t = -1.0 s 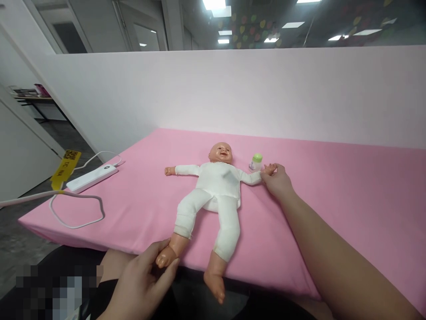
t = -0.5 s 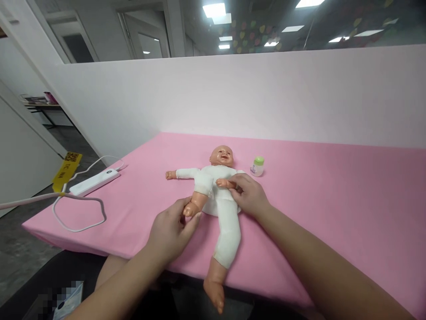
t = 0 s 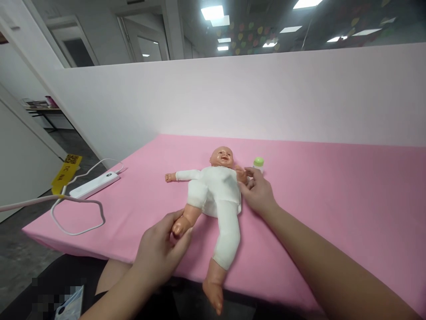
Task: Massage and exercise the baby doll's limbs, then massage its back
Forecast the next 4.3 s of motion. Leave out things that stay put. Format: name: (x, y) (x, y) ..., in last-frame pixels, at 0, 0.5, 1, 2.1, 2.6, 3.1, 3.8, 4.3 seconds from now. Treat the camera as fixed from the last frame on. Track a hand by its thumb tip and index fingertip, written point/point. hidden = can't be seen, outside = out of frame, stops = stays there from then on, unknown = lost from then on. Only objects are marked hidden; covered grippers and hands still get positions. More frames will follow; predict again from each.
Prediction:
left hand: (188, 227)/(186, 214) (171, 272)/(173, 253) (182, 233)/(181, 218) (171, 266)/(172, 246) (180, 239)/(179, 221) (200, 199)/(199, 198) (164, 265)/(163, 245) (171, 244)/(170, 225)
right hand: (240, 183)/(245, 171) (265, 177)/(278, 171) (247, 179)/(255, 164) (268, 183)/(276, 177) (259, 174)/(270, 161) (232, 190)/(224, 183) (271, 176)/(284, 165) (267, 174)/(277, 156)

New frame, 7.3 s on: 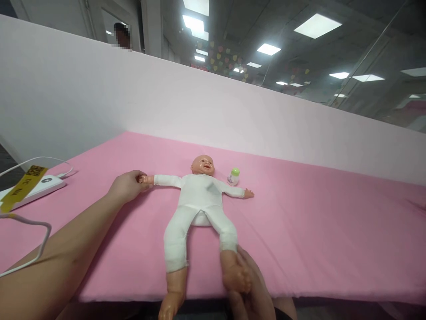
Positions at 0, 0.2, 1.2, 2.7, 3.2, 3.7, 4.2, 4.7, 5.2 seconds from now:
right hand: (233, 285)/(240, 253) (242, 268)/(247, 243) (220, 217)/(223, 202) (214, 216)/(218, 204) (231, 286)/(230, 270) (227, 254)/(229, 236) (214, 221)/(214, 205) unknown

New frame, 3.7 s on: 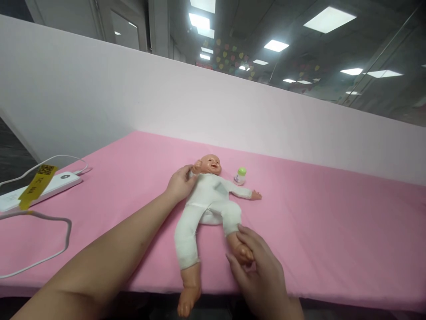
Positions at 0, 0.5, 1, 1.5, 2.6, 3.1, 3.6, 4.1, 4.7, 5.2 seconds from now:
left hand: (198, 175)/(197, 168) (202, 183)/(204, 174) (179, 164)/(181, 169) (194, 173)/(194, 169) (175, 164)/(176, 169) (181, 168)/(177, 169) (199, 183)/(204, 174) (188, 171)/(186, 167) (181, 168)/(178, 169) (201, 185)/(205, 175)
right hand: (235, 252)/(237, 234) (221, 219)/(222, 203) unknown

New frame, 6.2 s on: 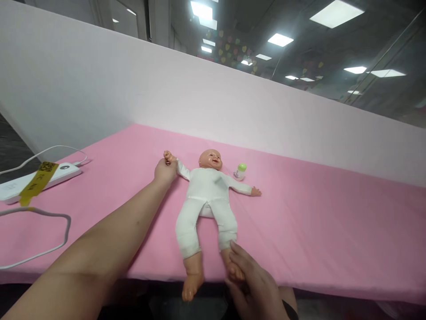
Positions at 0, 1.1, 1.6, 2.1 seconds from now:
right hand: (236, 274)/(229, 252) (238, 244)/(238, 225) (236, 283)/(227, 261) (222, 289)/(224, 264)

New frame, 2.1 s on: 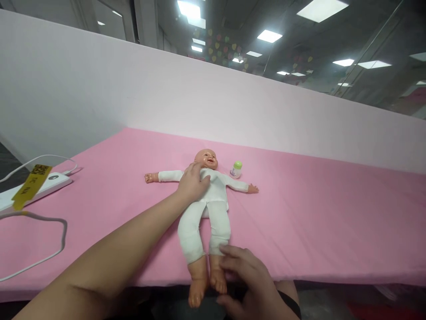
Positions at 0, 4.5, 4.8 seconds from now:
right hand: (223, 290)/(223, 264) (227, 182)/(230, 183) (228, 180)/(232, 175)

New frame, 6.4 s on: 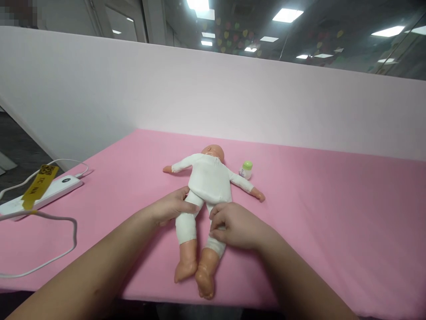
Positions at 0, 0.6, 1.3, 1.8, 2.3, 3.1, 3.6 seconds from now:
baby doll with white cloth body: (208, 188) (208, 189) (205, 193) (206, 193) (204, 199) stops
left hand: (200, 209)/(204, 199) (203, 208)/(203, 192) (202, 205)/(206, 203) (201, 200)/(208, 193) unknown
right hand: (216, 233)/(215, 238) (215, 206)/(215, 200) (209, 214)/(207, 204) (210, 208)/(213, 191) (208, 210)/(208, 207) (210, 205)/(210, 188) (209, 202)/(212, 183)

